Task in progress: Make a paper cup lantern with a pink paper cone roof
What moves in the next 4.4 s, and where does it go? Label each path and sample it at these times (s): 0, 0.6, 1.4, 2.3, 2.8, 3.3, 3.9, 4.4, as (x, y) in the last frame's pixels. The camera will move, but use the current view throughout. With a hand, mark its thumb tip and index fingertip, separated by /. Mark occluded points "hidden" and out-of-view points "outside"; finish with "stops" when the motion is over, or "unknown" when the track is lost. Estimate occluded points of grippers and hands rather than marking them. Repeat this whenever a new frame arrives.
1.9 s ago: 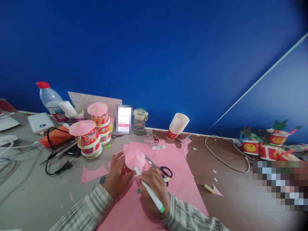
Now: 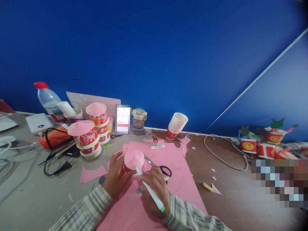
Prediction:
white marker with green end: (150, 189) (153, 188) (154, 187) (157, 178) (159, 171) (158, 175) (155, 180) (156, 182)
left hand: (135, 170)/(133, 157) (135, 170)/(132, 158) (133, 169)/(132, 156) (133, 169)/(131, 155) (135, 174)/(129, 152) (135, 171)/(127, 151) (140, 175)/(127, 151) (135, 173)/(129, 153)
right hand: (142, 184)/(137, 180) (144, 182)/(140, 178) (146, 181)/(142, 176) (151, 176)/(149, 166) (152, 170)/(153, 157) (151, 175)/(151, 161) (144, 183)/(147, 166) (147, 180)/(148, 166)

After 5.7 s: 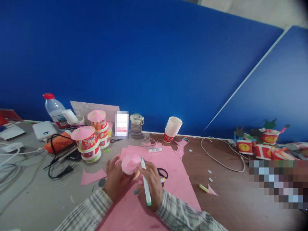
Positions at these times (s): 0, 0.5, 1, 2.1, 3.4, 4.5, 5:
right hand: (139, 181)/(139, 169) (140, 184)/(139, 171) (141, 179)/(138, 172) (142, 179)/(139, 176) (141, 178)/(138, 173) (138, 178)/(135, 172) (138, 180)/(135, 173)

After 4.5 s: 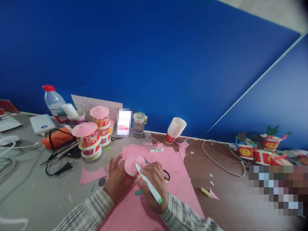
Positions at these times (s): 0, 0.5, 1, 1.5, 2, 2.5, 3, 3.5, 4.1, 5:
white marker with green end: (148, 183) (148, 185) (148, 187) (149, 191) (152, 187) (153, 187) (147, 188) (148, 188) stops
right hand: (142, 180)/(139, 173) (141, 182)/(139, 175) (142, 182)/(139, 176) (142, 187)/(139, 181) (144, 184)/(142, 179) (146, 183)/(143, 179) (140, 184)/(138, 178) (140, 185)/(138, 178) (140, 186)/(138, 180) (142, 186)/(140, 181)

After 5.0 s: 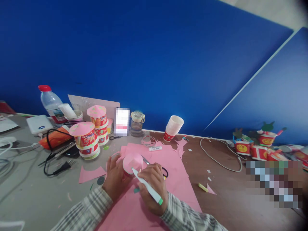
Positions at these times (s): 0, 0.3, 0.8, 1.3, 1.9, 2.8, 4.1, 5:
white marker with green end: (147, 186) (149, 185) (153, 183) (150, 186) (152, 184) (154, 172) (154, 187) (153, 187)
right hand: (140, 183)/(137, 178) (143, 181)/(140, 177) (146, 178)/(143, 174) (143, 181)/(140, 177) (145, 179)/(142, 177) (147, 173)/(148, 160) (150, 187)/(141, 177) (147, 185)/(140, 179)

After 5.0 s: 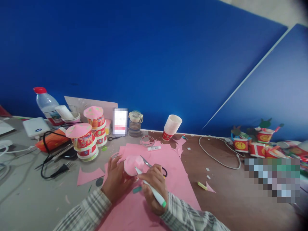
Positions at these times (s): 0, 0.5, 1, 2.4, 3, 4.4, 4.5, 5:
right hand: (145, 185)/(138, 179) (146, 185)/(139, 177) (148, 186)/(139, 179) (142, 185)/(136, 179) (146, 179)/(139, 175) (144, 183)/(138, 178) (144, 183)/(138, 178) (145, 192)/(138, 183)

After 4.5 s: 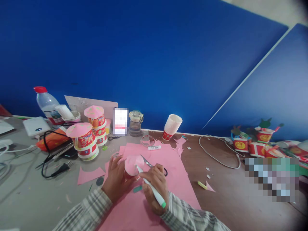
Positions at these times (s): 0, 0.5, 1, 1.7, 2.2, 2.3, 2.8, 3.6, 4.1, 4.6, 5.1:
white marker with green end: (151, 186) (153, 192) (149, 198) (148, 194) (146, 193) (146, 193) (150, 198) stops
right hand: (144, 183)/(139, 178) (146, 191)/(138, 182) (142, 201)/(136, 188) (139, 194)/(135, 183) (137, 194)/(134, 183) (137, 194)/(134, 184) (140, 195)/(137, 187) stops

